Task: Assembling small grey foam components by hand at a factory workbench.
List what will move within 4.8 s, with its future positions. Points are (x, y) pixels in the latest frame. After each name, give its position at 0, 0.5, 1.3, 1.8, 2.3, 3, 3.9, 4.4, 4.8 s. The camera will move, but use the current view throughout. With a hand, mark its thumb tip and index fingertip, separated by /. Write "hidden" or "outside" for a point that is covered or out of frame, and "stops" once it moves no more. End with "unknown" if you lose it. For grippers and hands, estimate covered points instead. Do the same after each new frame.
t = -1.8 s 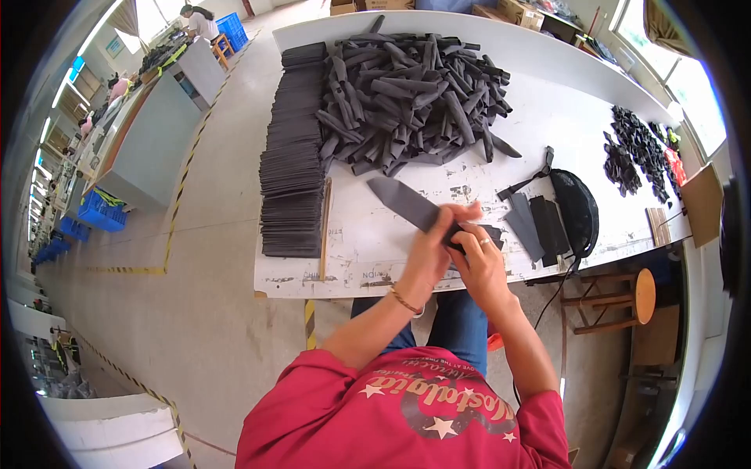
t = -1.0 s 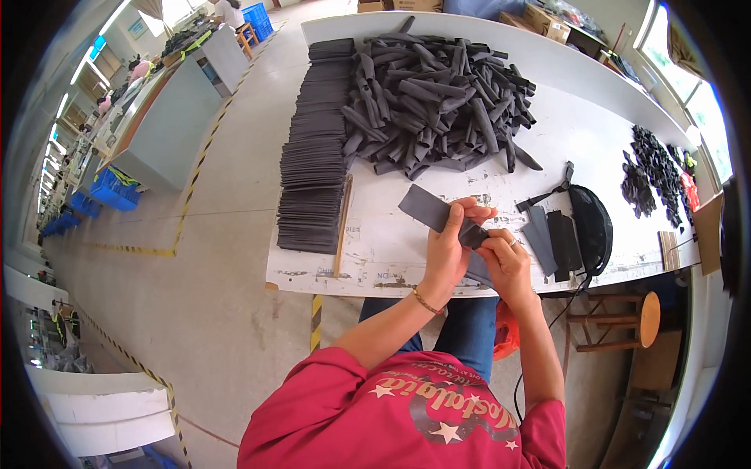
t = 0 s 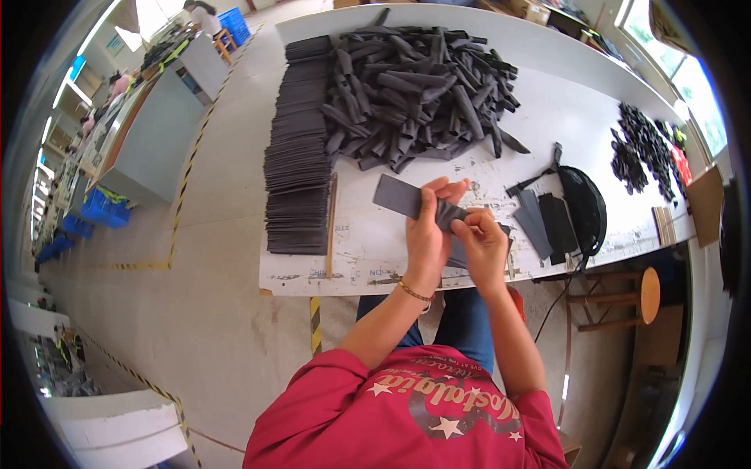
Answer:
grey fabric sleeve: (417, 203) (439, 219) (471, 256) (465, 256) stops
grey fabric sleeve: hidden hidden hidden hidden (387, 120) (415, 182) (434, 196) stops
flat black insert strip: hidden hidden (531, 231) (528, 223) (527, 232) (493, 240) (503, 243) (505, 237) (473, 241)
left hand: (423, 189)/(445, 180) (402, 197)/(410, 191) (386, 181)/(387, 177) (374, 120)/(371, 126) (386, 123)/(387, 125) (428, 178)/(430, 179) (444, 190)/(448, 192) (459, 203)/(459, 195) (464, 207)/(471, 204)
right hand: (455, 225)/(460, 225) (474, 236)/(478, 229) (500, 262)/(510, 252) (525, 245)/(534, 233) (543, 237)/(540, 229) (481, 252)/(497, 223) (484, 248)/(487, 227) (480, 237)/(490, 214) (464, 250)/(475, 232)

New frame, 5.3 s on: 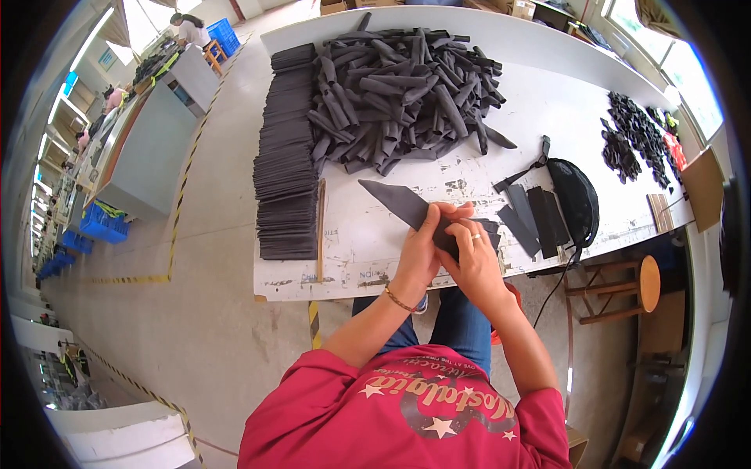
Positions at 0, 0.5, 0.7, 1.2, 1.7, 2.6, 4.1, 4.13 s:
grey fabric sleeve: (411, 208) (420, 212) (418, 211) (415, 215) (409, 212) (395, 209) (483, 206) (488, 208)
flat black insert strip: (448, 239) (464, 235) hidden hidden hidden hidden hidden hidden
left hand: (430, 206)/(453, 210) (419, 191)/(438, 187) (430, 201)/(448, 197) (429, 206)/(448, 202) (418, 200)/(440, 195) (357, 186)/(371, 177) (393, 184)/(400, 182) (382, 181)/(389, 179)
right hand: (444, 249)/(452, 231) (466, 252)/(470, 244) (463, 246)/(465, 241) (456, 244)/(457, 240) (445, 236)/(450, 231) (480, 225)/(481, 226) (509, 218)/(506, 219) (513, 217)/(509, 218)

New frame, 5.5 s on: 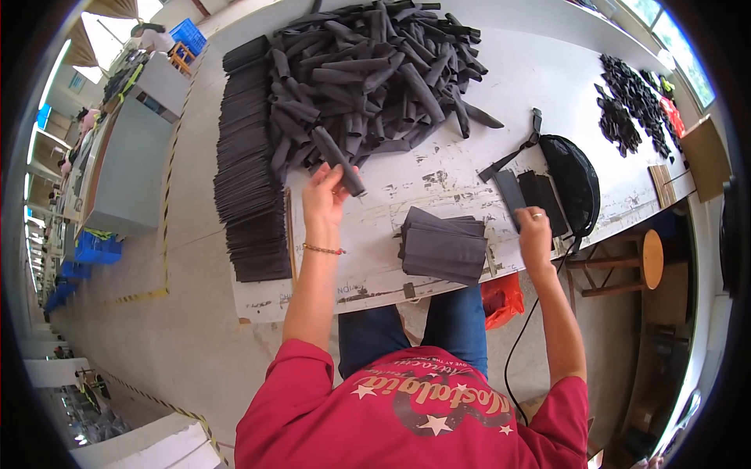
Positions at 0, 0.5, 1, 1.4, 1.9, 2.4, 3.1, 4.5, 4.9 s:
grey fabric sleeve: (338, 162) (376, 198) (385, 205) (388, 208) (403, 214) (395, 217) (373, 227) (379, 230) (382, 233)
flat black insert strip: (512, 196) (471, 259) (480, 265) (461, 255) (478, 261) (476, 259) (434, 267) hidden hidden
left hand: (338, 165)/(337, 163) (385, 189)/(386, 188) (404, 206)/(402, 198) (404, 204)/(406, 200) (418, 214)/(418, 203) (425, 228)/(414, 205) (399, 222)/(424, 219) (378, 216)/(404, 200) (386, 222)/(412, 211)
right hand: (526, 222)/(521, 210) (477, 246)/(486, 241) (487, 262)/(492, 254) (455, 274)/(471, 255) (457, 267)/(455, 245) (448, 259)/(454, 227) (431, 274)/(439, 262) (436, 268)/(437, 264) (434, 267)/(433, 263)

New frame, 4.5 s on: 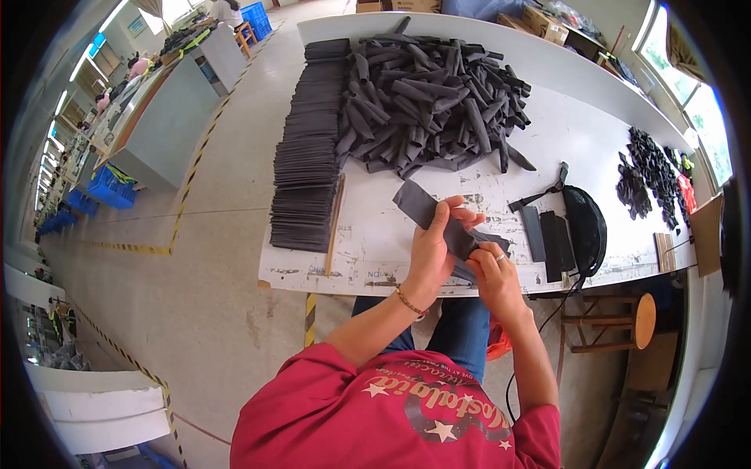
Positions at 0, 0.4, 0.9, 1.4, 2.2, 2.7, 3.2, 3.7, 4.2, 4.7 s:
grey fabric sleeve: (434, 218) (435, 221) (430, 221) (430, 219) (401, 207) (418, 220) (389, 187) (429, 217) (480, 237) (474, 256)
left hand: (439, 204)/(459, 199) (443, 211)/(463, 209) (440, 210)/(459, 207) (439, 207)/(461, 204) (405, 190)/(428, 182) (424, 200)/(442, 193) (376, 163)/(399, 154) (404, 188)/(419, 181) (447, 203)/(447, 211) (430, 204)/(424, 215)
right hand: (471, 263)/(475, 256) (470, 261)/(472, 255) (468, 260)/(471, 254) (467, 259)/(470, 251) (501, 234)/(497, 237) (450, 238)/(454, 232) (460, 253)/(461, 254) (465, 237)/(469, 234) (515, 243)/(510, 248) (504, 258)/(510, 253)

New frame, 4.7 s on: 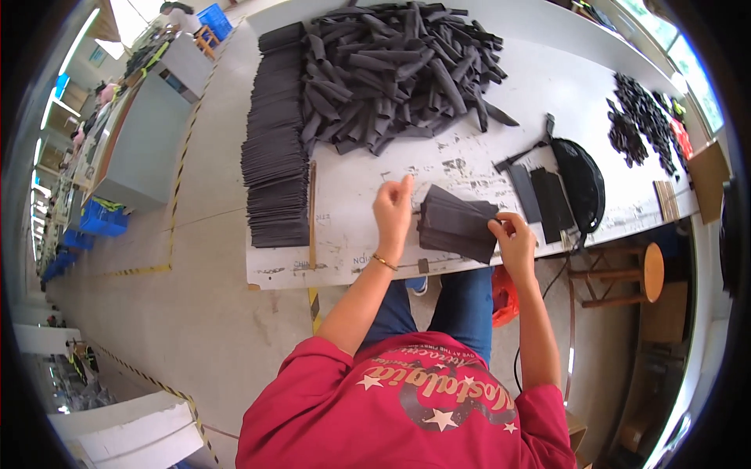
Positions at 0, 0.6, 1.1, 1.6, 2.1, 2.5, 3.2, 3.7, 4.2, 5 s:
grey fabric sleeve: hidden hidden (359, 153) (381, 163) (397, 176) (415, 185) (396, 186) (393, 189) (399, 188) (396, 196)
flat black insert strip: (524, 192) (521, 174) (520, 181) (500, 199) (494, 243) (507, 236) (452, 237) (442, 238) (447, 237) hidden
left hand: (404, 177)/(401, 189) (348, 124)/(342, 126) (355, 141)/(353, 146) (382, 164)/(383, 161) (401, 166)/(407, 170) (416, 176)/(417, 173) (425, 189)/(442, 189) (419, 191)/(442, 190) (400, 169)/(419, 160) (407, 185)/(427, 176)
right hand: (494, 223)/(500, 216) (524, 207)/(527, 207) (531, 206)/(529, 200) (489, 221)/(503, 212) (460, 240)/(459, 221) (473, 227)/(469, 210) (442, 239)/(449, 223) (445, 242)/(448, 230) (450, 237)/(455, 228) (446, 229)/(449, 224)

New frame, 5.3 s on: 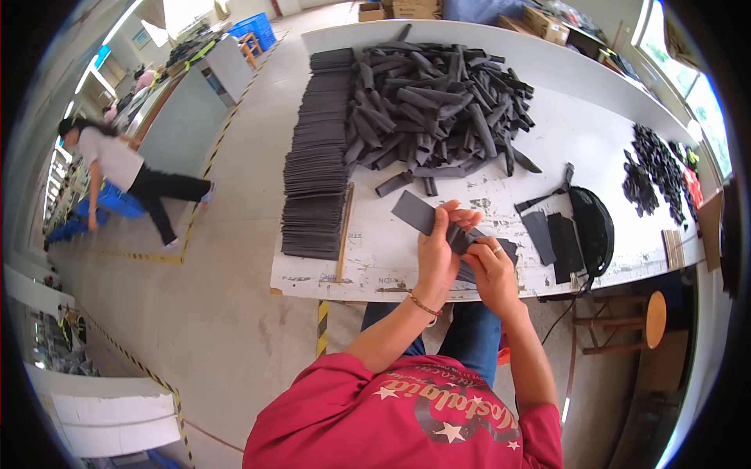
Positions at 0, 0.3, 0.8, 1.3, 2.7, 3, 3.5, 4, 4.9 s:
grey fabric sleeve: (429, 222) (435, 221) (443, 238) (481, 262) (475, 262) (475, 262) (475, 262) hidden hidden
grey fabric sleeve: hidden hidden hidden hidden (448, 200) (447, 206) (457, 214) (446, 217) (444, 216)
flat black insert strip: hidden hidden (542, 237) (542, 237) (502, 248) (509, 260) (521, 257) (501, 256) (482, 252)
left hand: (437, 208)/(456, 203) (432, 203)/(451, 197) (416, 203)/(429, 198) (410, 174)/(412, 169) (454, 200)/(457, 198) (454, 206)/(458, 200) (467, 218)/(468, 205) (478, 223)/(484, 211) (472, 225)/(489, 228)
right hand: (469, 257)/(472, 252) (474, 243)/(473, 248) (478, 246)/(483, 247) (514, 259)/(518, 256) (495, 263)/(509, 249) (494, 267)/(503, 246) (500, 258)/(506, 236) (479, 257)/(489, 233) (477, 270)/(485, 255)

